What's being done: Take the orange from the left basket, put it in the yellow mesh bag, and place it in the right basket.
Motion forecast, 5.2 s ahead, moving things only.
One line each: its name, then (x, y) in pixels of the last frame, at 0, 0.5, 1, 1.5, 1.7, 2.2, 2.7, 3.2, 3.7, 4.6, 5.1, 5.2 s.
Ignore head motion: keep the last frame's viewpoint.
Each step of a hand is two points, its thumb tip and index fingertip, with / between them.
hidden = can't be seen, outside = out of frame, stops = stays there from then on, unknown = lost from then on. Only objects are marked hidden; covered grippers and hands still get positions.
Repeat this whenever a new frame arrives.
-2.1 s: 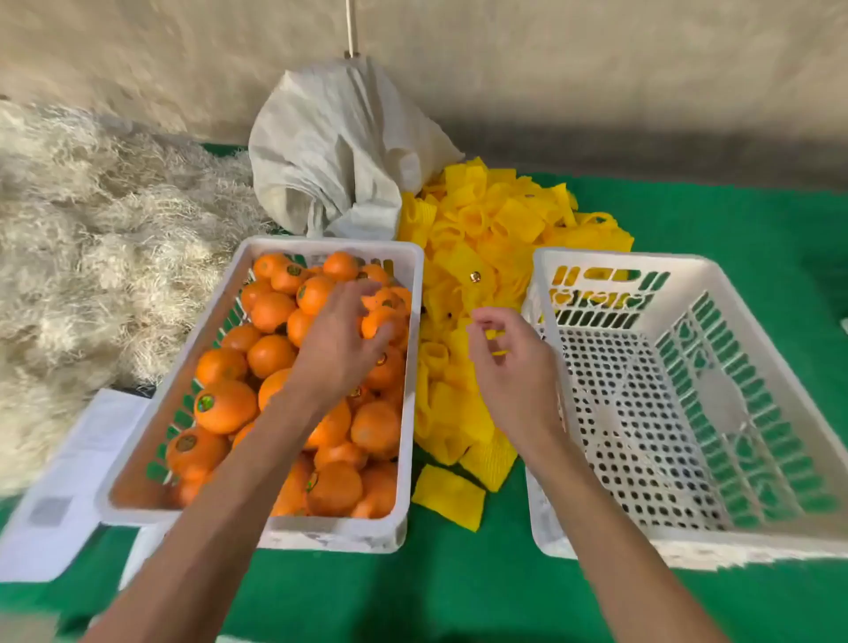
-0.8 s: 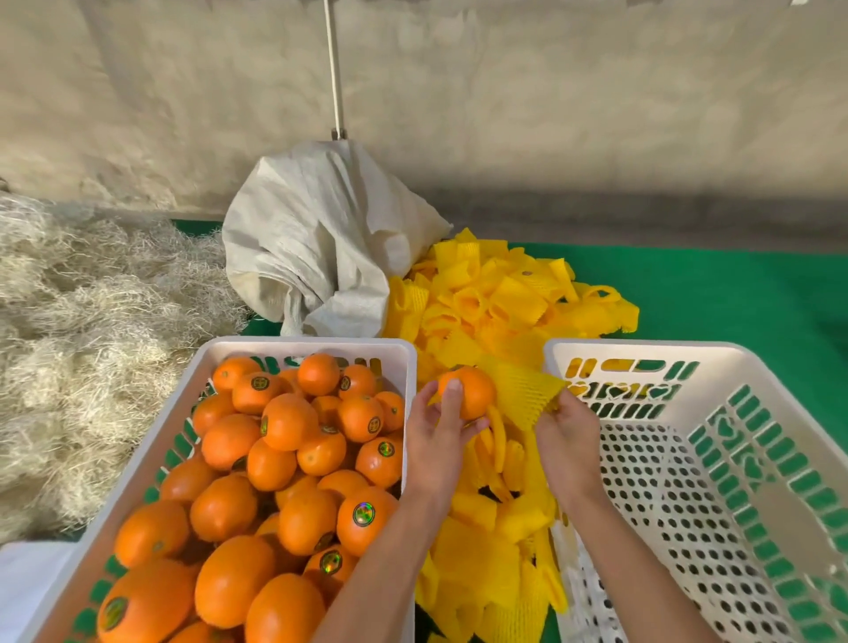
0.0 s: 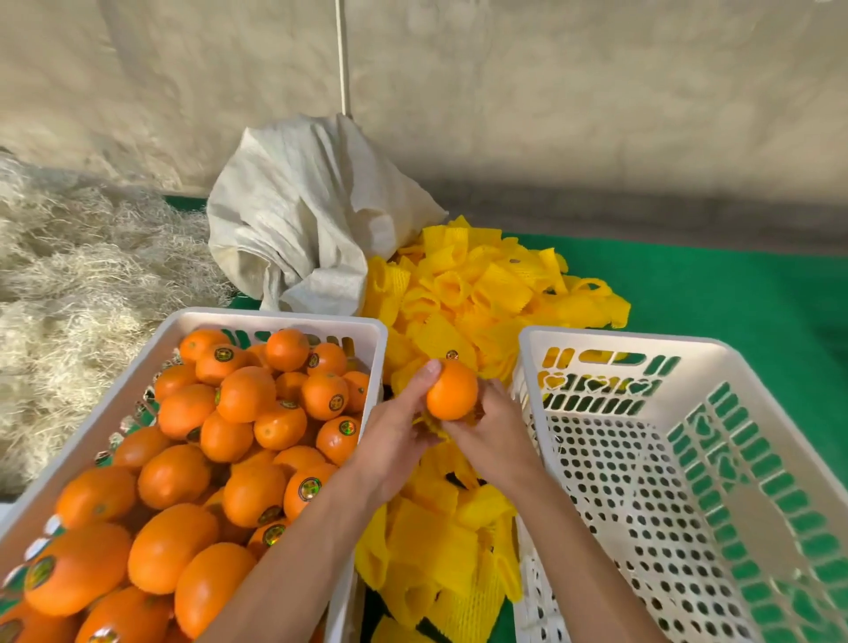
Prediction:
orange: (452, 390) (442, 386) (422, 385) (461, 387) (529, 361) (552, 446) (561, 456) stops
yellow mesh sleeve: (444, 424) (450, 365) (430, 377) (461, 384) (531, 358) (553, 446) (564, 456) stops
orange: hidden hidden hidden hidden hidden (333, 373) (422, 392) (415, 387) (438, 386) (447, 398) (415, 386) (420, 387)
yellow mesh sleeve: hidden hidden hidden hidden hidden hidden hidden (440, 481) (456, 426) (470, 420) (439, 376) (442, 376)
left hand: (444, 361)/(456, 373) (471, 383)/(428, 379) (441, 394)/(408, 354) (461, 402)/(422, 354) (416, 381)/(402, 344) (367, 365)/(336, 339) (438, 416)/(425, 362) (443, 402)/(418, 351) (440, 373)/(454, 376) (460, 385)/(456, 389) (439, 362)/(437, 371) (431, 361)/(435, 374)
right hand: (432, 412)/(445, 376) (474, 381)/(482, 366) (463, 388)/(466, 387) (452, 385)/(475, 358) (496, 366)/(552, 337) (549, 451)/(559, 443) (451, 418)/(439, 418) (452, 503)/(457, 501) (469, 378)/(462, 388) (488, 371)/(489, 366) (450, 386)/(452, 372) (449, 393)/(451, 371)

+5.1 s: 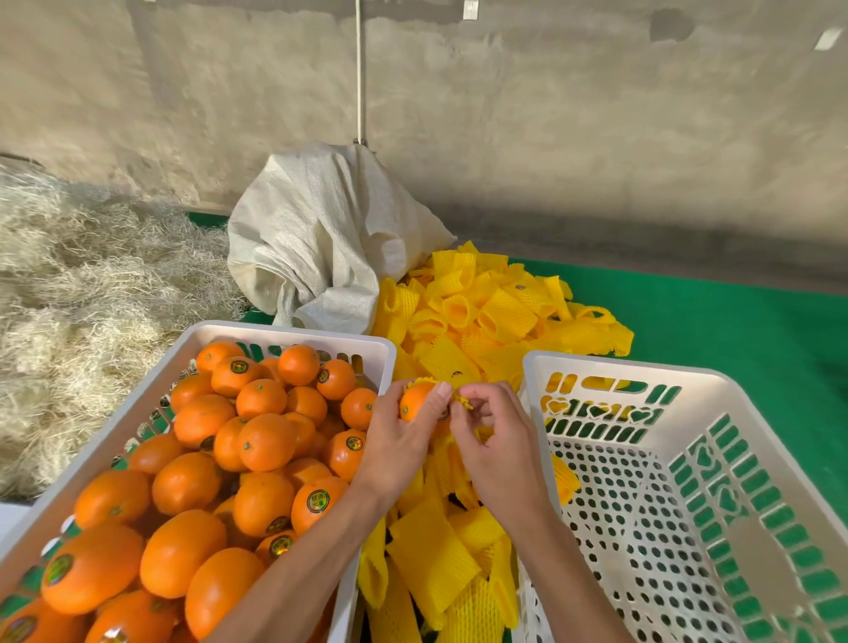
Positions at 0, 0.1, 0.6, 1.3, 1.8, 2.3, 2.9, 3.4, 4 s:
orange: (423, 404) (427, 405) (443, 399) (454, 414) (435, 396) (453, 409) (444, 399) (432, 395) (469, 410)
yellow mesh sleeve: (445, 395) (449, 395) (453, 377) (454, 395) (435, 388) (448, 394) (444, 393) (432, 380) (470, 404)
left hand: (447, 382)/(443, 391) (439, 381)/(441, 394) (471, 404)/(425, 386) (475, 422)/(449, 377) (446, 401)/(424, 370) (470, 413)/(438, 390) (457, 413)/(431, 362) (450, 394)/(413, 361) (481, 421)/(464, 374)
right hand: (456, 405)/(458, 392) (454, 413)/(457, 392) (487, 404)/(487, 387) (490, 402)/(484, 392) (467, 417)/(470, 394) (483, 410)/(481, 394) (454, 422)/(473, 379) (462, 420)/(466, 423) (469, 399)/(486, 369)

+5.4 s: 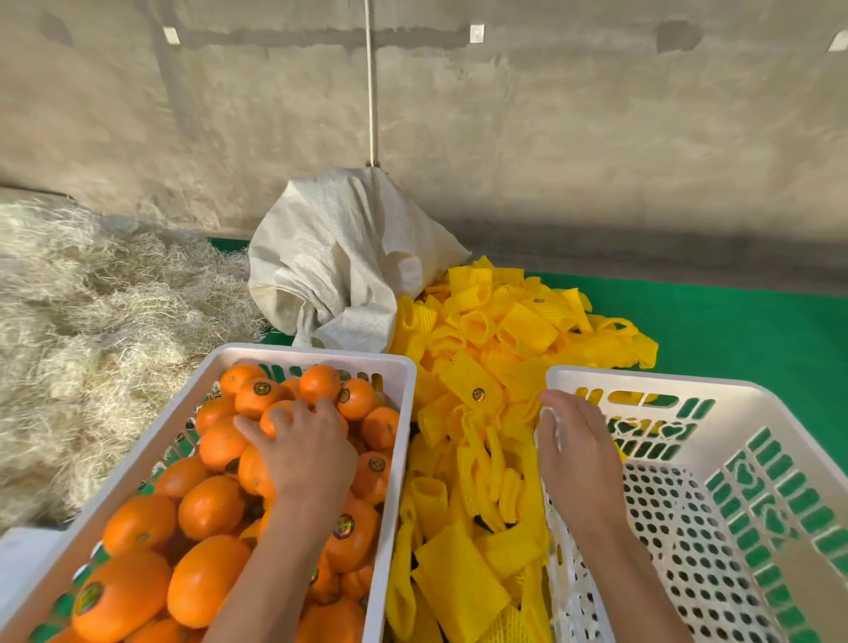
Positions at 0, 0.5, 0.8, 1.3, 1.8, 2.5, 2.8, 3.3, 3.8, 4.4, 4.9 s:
orange: hidden (336, 422) (431, 424) (445, 429) (454, 429) (494, 447) (476, 433) (464, 435) (478, 456) (471, 438) (474, 429)
yellow mesh sleeve: hidden (465, 509) (464, 509) (476, 465) (490, 466) (491, 485) (494, 462) (478, 416) (480, 433) (480, 416) (482, 410)
left hand: (323, 433)/(322, 416) (364, 410)/(362, 410) (426, 387)/(438, 398) (489, 424)/(458, 408) (489, 455)/(457, 403) (503, 427)/(503, 436) (491, 418)/(491, 447) (504, 434)/(447, 415) (517, 466)/(470, 432) (505, 450)/(459, 397) (495, 437)/(468, 389)
right hand: (548, 418)/(543, 398) (447, 568)/(444, 530) (462, 471)/(479, 471) (486, 432)/(488, 441) (490, 451)/(485, 456) (490, 461)/(498, 463) (499, 442)/(486, 445) (488, 433)/(489, 431) (500, 444)/(497, 443) (495, 439)/(490, 430) (503, 434)/(500, 424)

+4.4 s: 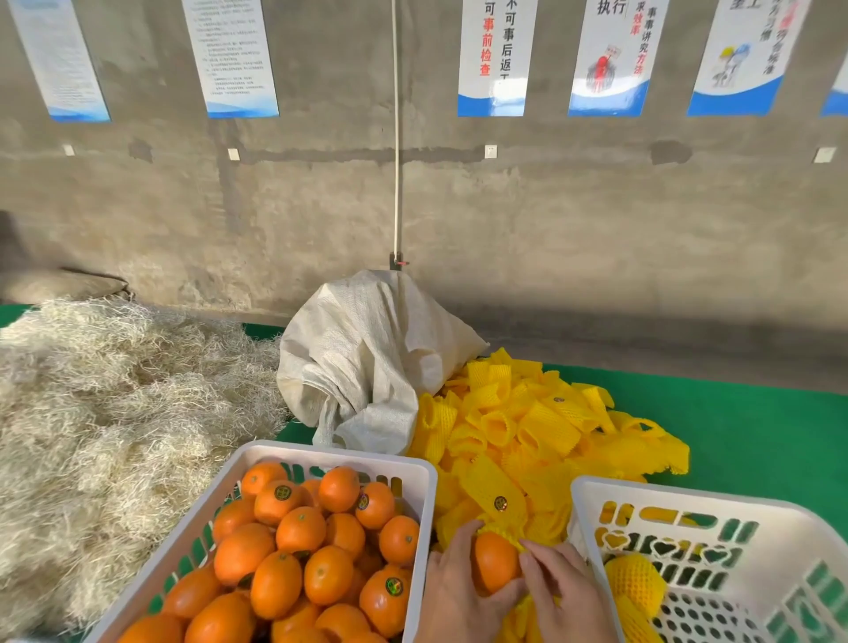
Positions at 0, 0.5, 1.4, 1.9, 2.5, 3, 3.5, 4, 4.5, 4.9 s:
orange: (494, 561) (497, 552) (494, 549) (486, 524) (635, 546) hidden hidden hidden hidden hidden
yellow mesh sleeve: (504, 534) (505, 528) (495, 532) (488, 515) (629, 535) hidden hidden hidden hidden hidden
orange: hidden hidden hidden hidden hidden hidden (383, 524) (449, 514) (503, 557) (511, 565)
yellow mesh sleeve: hidden hidden hidden hidden hidden hidden (454, 613) (501, 572) (524, 584) (527, 602)
left hand: (531, 578)/(481, 511) (520, 563)/(490, 503) (523, 566)/(493, 532) (496, 547)/(466, 492) (431, 510)/(416, 483) (377, 563)/(368, 538) (389, 511)/(400, 492) (479, 524)/(462, 502) (509, 547)/(515, 528) (523, 558)/(526, 572)
right hand: (520, 564)/(514, 552) (529, 558)/(524, 545) (526, 557)/(526, 518) (523, 550)/(521, 529) (614, 560)/(652, 519) (612, 541)/(606, 523) (460, 640)/(449, 637) (501, 581)/(505, 564) (534, 573)/(535, 556) (526, 568)/(525, 578)

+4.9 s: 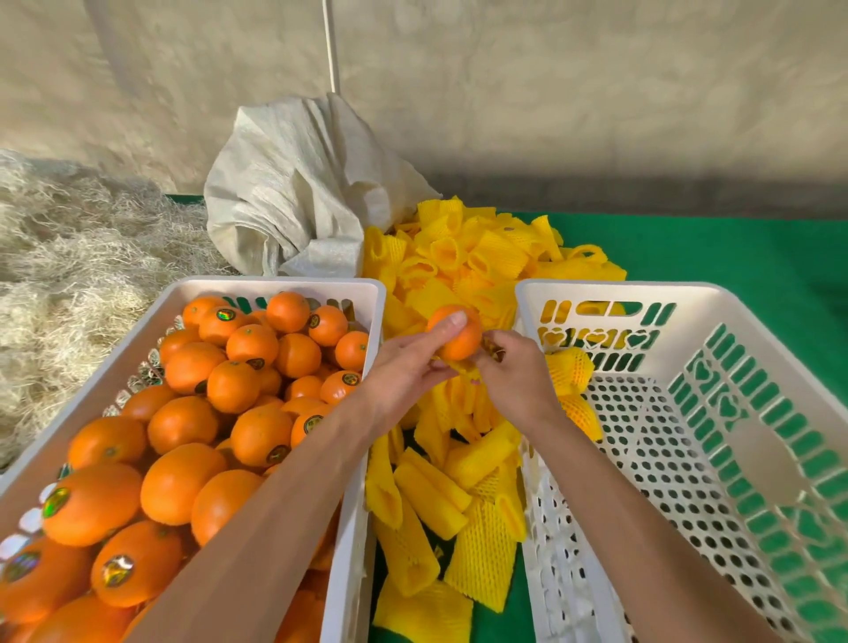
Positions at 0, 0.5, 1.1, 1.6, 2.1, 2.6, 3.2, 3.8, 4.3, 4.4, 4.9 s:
orange: (454, 331) (442, 348) (458, 322) (512, 420) (571, 529) stops
yellow mesh sleeve: (470, 365) (438, 333) (459, 313) (512, 415) (571, 528) stops
orange: hidden hidden hidden hidden (326, 411) (421, 316) (428, 329) (449, 321) (453, 326) (448, 335) (435, 349)
yellow mesh sleeve: hidden hidden hidden hidden (462, 414) (445, 391) (456, 339) (458, 365) (478, 334) (473, 322) (433, 326)
left hand: (464, 319)/(469, 342) (463, 358)/(442, 356) (472, 360)/(438, 320) (341, 379)/(333, 396) (308, 372)/(307, 352) (422, 297)/(399, 281) (446, 321)/(437, 318) (432, 301)/(457, 317) (449, 302)/(447, 326) (467, 320)/(440, 334) (430, 356)/(433, 342)
right hand: (471, 345)/(470, 353) (448, 342)/(454, 332) (456, 311)/(480, 293) (565, 335)/(579, 313) (475, 428)/(473, 409) (462, 379)/(467, 382) (464, 331)/(466, 303) (469, 345)/(475, 332) (493, 315)/(485, 322) (491, 310)/(488, 315) (471, 314)/(477, 311)

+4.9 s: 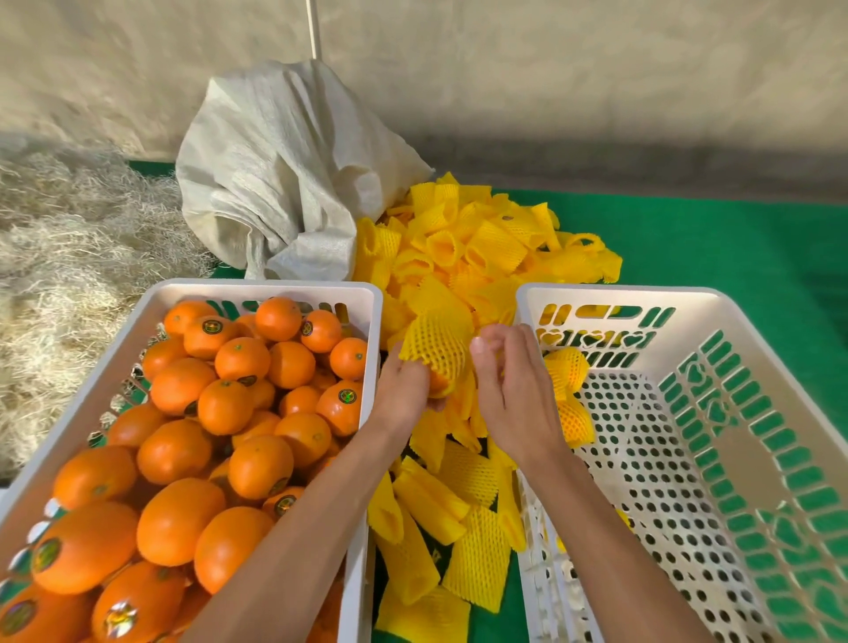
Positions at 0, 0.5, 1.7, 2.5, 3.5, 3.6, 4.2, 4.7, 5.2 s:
orange: (435, 363) (454, 351) (565, 348) (558, 342) stops
yellow mesh sleeve: (435, 345) (454, 331) (563, 343) stops
orange: (348, 358) (348, 358) (348, 354) (356, 322) (416, 317) (401, 314) (395, 312) (401, 314) (392, 313)
yellow mesh sleeve: hidden hidden hidden hidden hidden hidden hidden (411, 469) (444, 342)
left hand: (430, 372)/(432, 355) (468, 344)/(445, 331) (357, 341)/(372, 321) (365, 314)/(331, 297) (427, 312)/(402, 299) (404, 303)/(393, 299) (390, 297)/(394, 297) (398, 301)/(396, 295) (391, 304)/(378, 270)
right hand: (477, 343)/(481, 332) (483, 339)/(486, 321) (557, 363)/(585, 329) (451, 406)/(439, 370) (435, 376)/(447, 365) (416, 417)/(425, 376) (386, 439)/(391, 373) (400, 481)/(389, 429) (444, 346)/(441, 312)

